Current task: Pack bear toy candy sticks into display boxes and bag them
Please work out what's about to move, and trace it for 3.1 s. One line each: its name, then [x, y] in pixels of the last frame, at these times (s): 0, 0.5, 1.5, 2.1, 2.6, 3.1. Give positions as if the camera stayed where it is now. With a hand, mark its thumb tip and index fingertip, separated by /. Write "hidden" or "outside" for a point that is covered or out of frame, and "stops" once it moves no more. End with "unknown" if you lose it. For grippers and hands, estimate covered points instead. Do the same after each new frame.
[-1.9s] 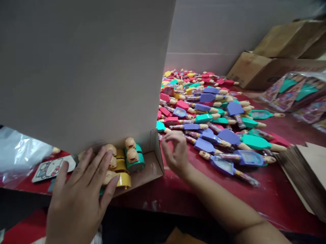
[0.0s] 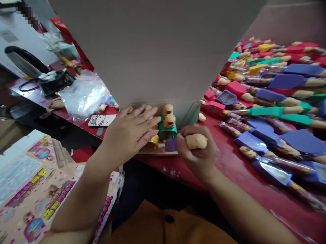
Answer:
red bear toy candy stick: hidden hidden [241, 115] [190, 118] [185, 117] [185, 117]
left hand: [154, 130]/[159, 118] [150, 129]/[161, 112] [206, 141]/[205, 122] [177, 124]/[181, 100] [175, 122]/[180, 100] [173, 122]/[178, 102]
right hand: [177, 132]/[184, 134] [204, 109]/[211, 102] [254, 85]/[273, 90] [185, 105]/[194, 98] [188, 101]/[194, 93] [221, 95]/[221, 96]

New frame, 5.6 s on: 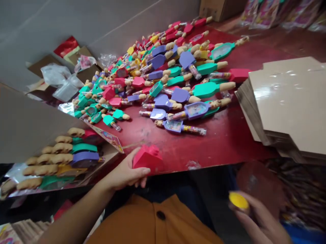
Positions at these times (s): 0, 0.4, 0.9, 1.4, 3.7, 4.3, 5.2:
red bear toy candy stick: [148, 160] [103, 215] [99, 239] [109, 227] [108, 147] [107, 140] [83, 138]
clear candy tube with yellow cap: hidden [111, 209] [110, 235] [123, 216] hidden hidden hidden
left hand: [150, 168]/[148, 152] [102, 234]/[113, 213] outside/[109, 242] [116, 238]/[116, 231] [72, 148]/[86, 141] [72, 141]/[83, 135] unknown

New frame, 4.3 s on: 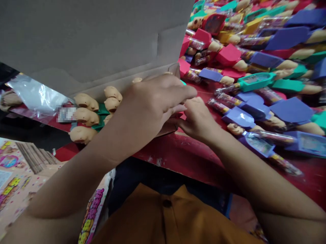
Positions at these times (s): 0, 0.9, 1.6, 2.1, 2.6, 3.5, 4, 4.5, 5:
red bear toy candy stick: [179, 116] [166, 100] [166, 100] [166, 100] hidden hidden hidden hidden hidden
red bear toy candy stick: hidden [240, 40] [206, 107] [171, 108] hidden hidden hidden hidden hidden
printed cardboard display box: [127, 95] [127, 95] [136, 110] [134, 97] [151, 148] [143, 97] [138, 74] hidden [142, 98]
right hand: [167, 117]/[169, 108] [254, 35]/[257, 42] [185, 94]/[192, 100] [201, 104]/[205, 94] [228, 157]/[214, 146] [168, 119]/[174, 121] [193, 76]/[198, 79] unknown

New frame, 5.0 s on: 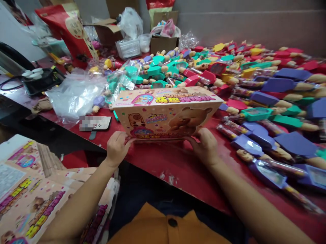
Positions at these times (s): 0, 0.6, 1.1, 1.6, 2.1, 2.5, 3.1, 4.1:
printed cardboard display box: [166, 115] [171, 116] [162, 113] [190, 130] [203, 133] hidden hidden hidden
clear plastic bag: [124, 80] [124, 80] [124, 80] [124, 80] [113, 73] [159, 75] hidden [139, 79]
left hand: [136, 136]/[129, 141] [136, 138]/[134, 140] [154, 102]/[158, 94] [155, 98]/[159, 85] [118, 60]/[123, 67] unknown
right hand: [186, 134]/[191, 136] [185, 137]/[186, 138] [175, 91]/[175, 79] [213, 121]/[202, 103] [208, 121]/[200, 107] unknown

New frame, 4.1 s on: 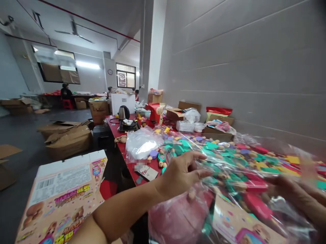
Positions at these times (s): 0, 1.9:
clear plastic bag: [229, 186] outside
left hand: [214, 174]/[206, 158] [226, 158]/[229, 163]
right hand: [259, 176]/[255, 173] outside

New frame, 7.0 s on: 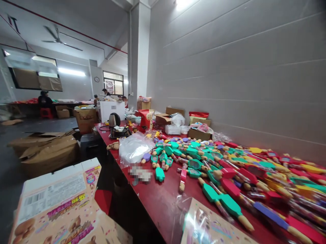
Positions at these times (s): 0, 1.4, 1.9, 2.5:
printed cardboard display box: [214, 229] [243, 240] outside outside
clear plastic bag: [196, 218] [245, 204] [243, 220] [238, 205]

